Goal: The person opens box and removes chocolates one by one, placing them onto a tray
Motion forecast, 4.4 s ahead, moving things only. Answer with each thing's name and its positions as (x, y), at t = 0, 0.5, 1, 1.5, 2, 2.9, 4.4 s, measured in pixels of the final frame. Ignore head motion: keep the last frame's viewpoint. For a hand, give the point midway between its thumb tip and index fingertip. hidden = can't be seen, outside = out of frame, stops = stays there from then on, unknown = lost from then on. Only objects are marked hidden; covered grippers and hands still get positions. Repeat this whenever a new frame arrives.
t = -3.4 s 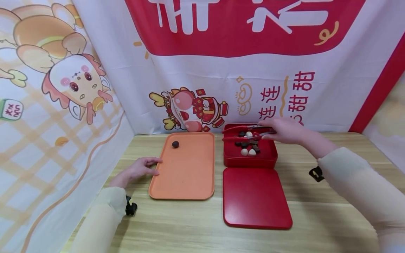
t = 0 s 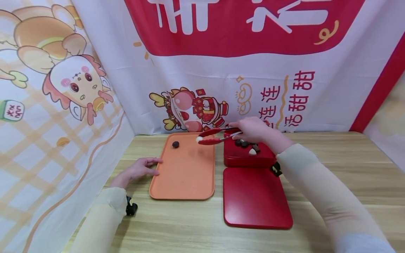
red tongs: (220, 136) (211, 136) (206, 139) (206, 140) (207, 139) (223, 134) (272, 143)
round white chocolate: (199, 139) (192, 140) (190, 142) stops
right hand: (227, 133) (217, 135) (212, 138) (212, 140) (212, 138) (229, 131) (278, 139)

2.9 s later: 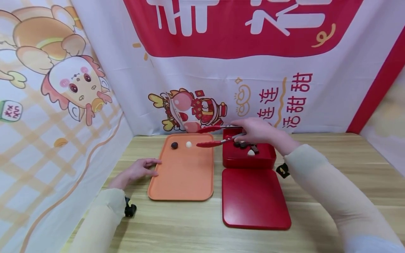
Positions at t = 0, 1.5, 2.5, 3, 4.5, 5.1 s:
red tongs: (221, 135) (270, 144) (266, 145) (270, 141) (244, 129) (232, 132)
heart-shaped white chocolate: (251, 153) (251, 153) (246, 153) (247, 148) (219, 133) (210, 136)
right hand: (228, 132) (277, 140) (272, 143) (276, 140) (252, 127) (238, 130)

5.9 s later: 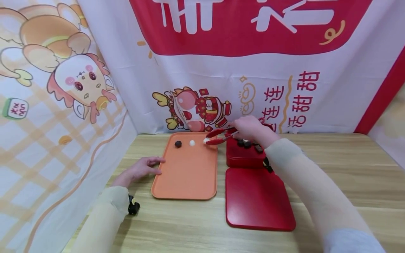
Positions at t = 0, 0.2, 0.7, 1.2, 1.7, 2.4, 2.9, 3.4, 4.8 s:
red tongs: (223, 135) (223, 135) (222, 137) (225, 134) (244, 130) (277, 135) (280, 138) (279, 139) (274, 145)
right hand: (228, 132) (227, 133) (229, 136) (230, 132) (250, 129) (285, 134) (288, 137) (287, 138) (281, 145)

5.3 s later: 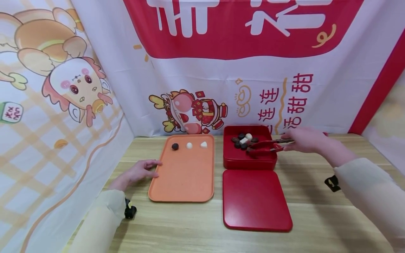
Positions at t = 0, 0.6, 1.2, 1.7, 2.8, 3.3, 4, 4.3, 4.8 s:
red tongs: (271, 145) (272, 138) (262, 139) (251, 138) (215, 150) (202, 154) (190, 156) (190, 157) (196, 150)
rectangular brown chocolate: (249, 150) (246, 139) (236, 138) (225, 137) (192, 151) (183, 158) (173, 161) stops
right hand: (278, 146) (281, 140) (274, 141) (263, 140) (226, 149) (212, 154) (199, 157) (200, 158) (205, 152)

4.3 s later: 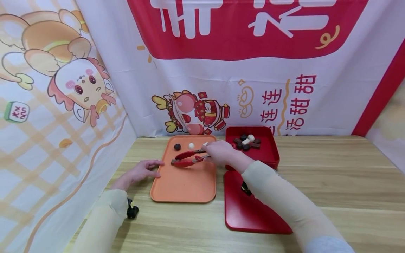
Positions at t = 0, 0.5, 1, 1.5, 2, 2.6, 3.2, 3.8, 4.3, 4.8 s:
red tongs: (192, 157) (198, 151) (212, 151) (230, 142) (255, 136) (268, 140) (269, 144) (268, 146) stops
right hand: (202, 158) (207, 152) (221, 148) (240, 141) (264, 136) (276, 141) (275, 144) (274, 146) stops

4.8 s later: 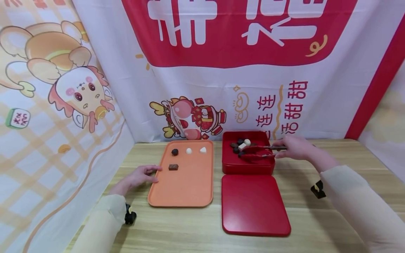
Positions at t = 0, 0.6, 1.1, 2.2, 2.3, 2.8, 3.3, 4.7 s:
red tongs: (262, 152) (263, 144) (251, 142) (224, 150) (222, 151) (211, 157) (208, 160) (222, 147)
oval dark chocolate: (241, 154) (238, 143) (226, 142) (202, 152) (199, 153) (191, 161) (188, 165) (188, 165)
right hand: (270, 152) (271, 144) (260, 143) (234, 150) (231, 151) (220, 156) (214, 159) (231, 148)

